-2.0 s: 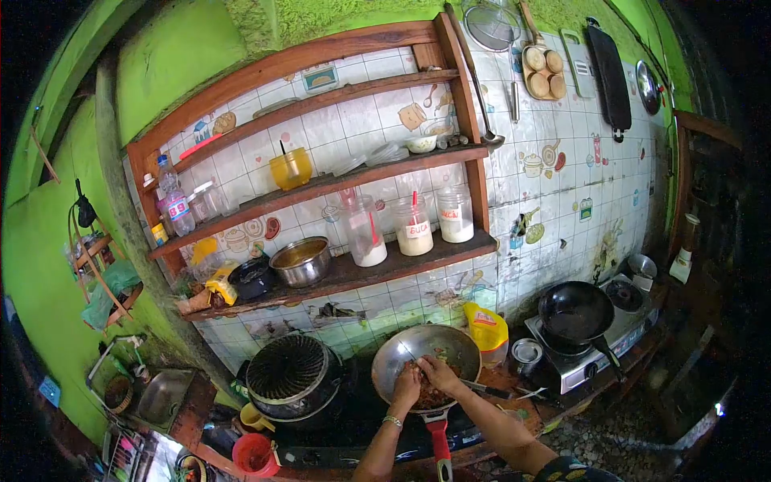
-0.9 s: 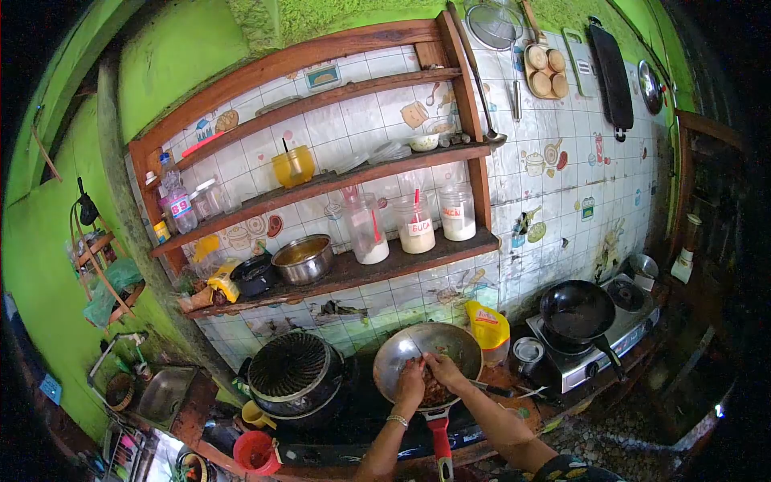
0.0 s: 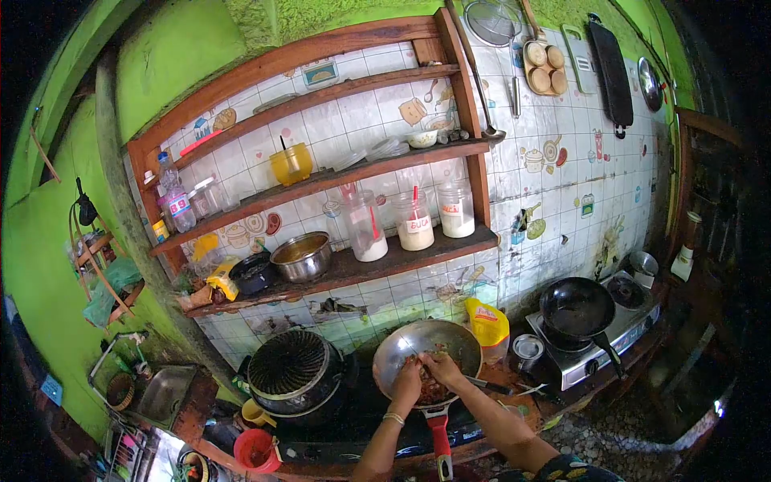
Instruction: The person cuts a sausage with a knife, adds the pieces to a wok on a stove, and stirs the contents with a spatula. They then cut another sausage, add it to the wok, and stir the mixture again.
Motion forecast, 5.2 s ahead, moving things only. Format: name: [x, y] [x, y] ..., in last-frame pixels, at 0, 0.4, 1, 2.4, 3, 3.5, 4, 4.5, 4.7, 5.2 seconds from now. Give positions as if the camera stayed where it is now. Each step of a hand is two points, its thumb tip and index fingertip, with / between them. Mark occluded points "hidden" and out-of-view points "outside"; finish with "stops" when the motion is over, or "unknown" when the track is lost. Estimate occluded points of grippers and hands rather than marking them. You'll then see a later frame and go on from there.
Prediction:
kitchen knife: [416, 354] [409, 346] [415, 358] [412, 358] [410, 343] [412, 348] [407, 353] [405, 351] stops

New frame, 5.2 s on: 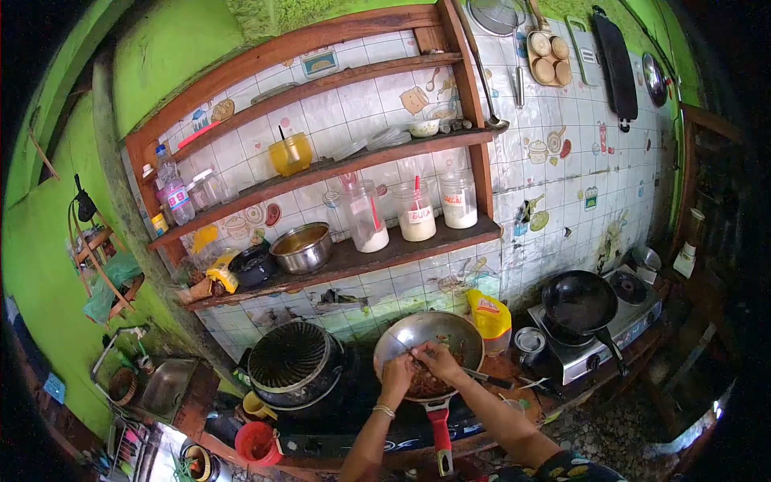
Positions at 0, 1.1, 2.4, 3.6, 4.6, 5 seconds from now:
kitchen knife: [401, 343] [405, 342] [417, 348] [408, 342] [530, 380] [530, 383]
left hand: [407, 358]/[408, 358] [411, 357]/[412, 354] [412, 357]/[416, 355] [421, 360]/[419, 355] [435, 475]/[438, 471] outside
right hand: [416, 350]/[417, 354] [418, 350]/[413, 354] [424, 351]/[419, 347] [424, 347]/[420, 348] [543, 379]/[547, 361] [525, 399]/[526, 387]

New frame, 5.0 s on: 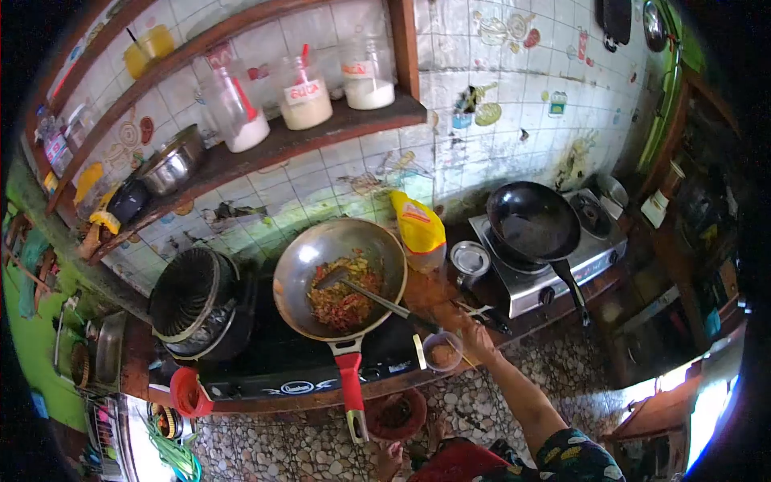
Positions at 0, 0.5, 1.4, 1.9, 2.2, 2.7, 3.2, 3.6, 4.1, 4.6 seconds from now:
kitchen knife: [471, 313] [471, 313] [444, 324] [487, 304] [511, 279] [403, 299] [345, 302] [330, 297] [307, 293] [303, 288]
thick brown sausage-like chunk: [443, 354] [443, 354] [442, 352] [472, 329] [503, 322] [359, 332] [300, 294] [297, 287] [286, 286] [286, 283]
left hand: [396, 443]/[397, 439] [436, 412]/[425, 404] [450, 353]/[428, 339] [483, 336]/[446, 319] [521, 332]/[475, 309] [339, 360]/[354, 319] [269, 291]/[296, 284] [270, 281]/[294, 280] [261, 281]/[285, 287] [271, 277]/[283, 282]
right hand: [464, 333]/[465, 318] [473, 342]/[470, 331] [451, 351]/[451, 341] [483, 320]/[478, 320] [513, 320]/[504, 320] [400, 331]/[391, 338] [360, 320]/[365, 296] [340, 318]/[359, 311] [329, 314]/[346, 309] [324, 306]/[340, 307]

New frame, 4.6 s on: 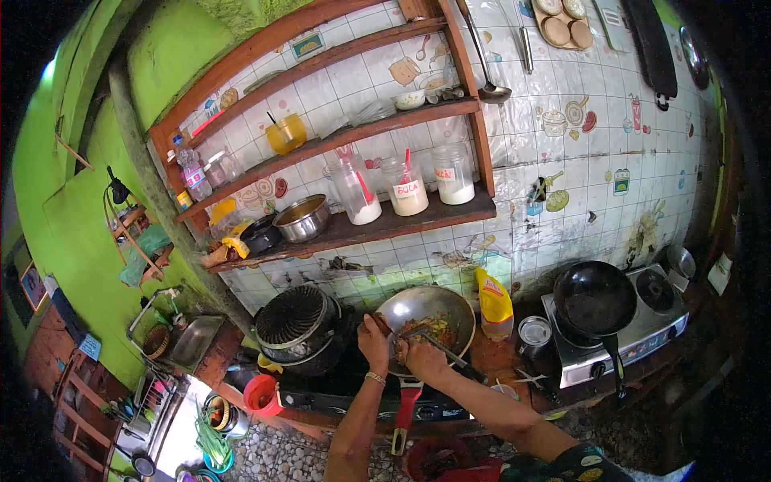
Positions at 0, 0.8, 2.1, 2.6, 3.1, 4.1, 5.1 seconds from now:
kitchen knife: [390, 329] [389, 323] [394, 320] [397, 317] [395, 314] [420, 310] [526, 374]
thick brown sausage-like chunk: [378, 324] [381, 322] [387, 322] [390, 319] [390, 322] [386, 321] [500, 416]
left hand: [368, 317]/[376, 324] [375, 313]/[374, 322] [374, 310]/[381, 324] [377, 307]/[379, 320] [376, 306]/[390, 319] [374, 307]/[387, 322] [489, 408]/[508, 413]
right hand: [402, 344]/[414, 348] [399, 339]/[412, 345] [403, 336]/[412, 335] [406, 333]/[417, 340] [405, 330]/[417, 332] [433, 329]/[435, 329] [533, 387]/[538, 381]

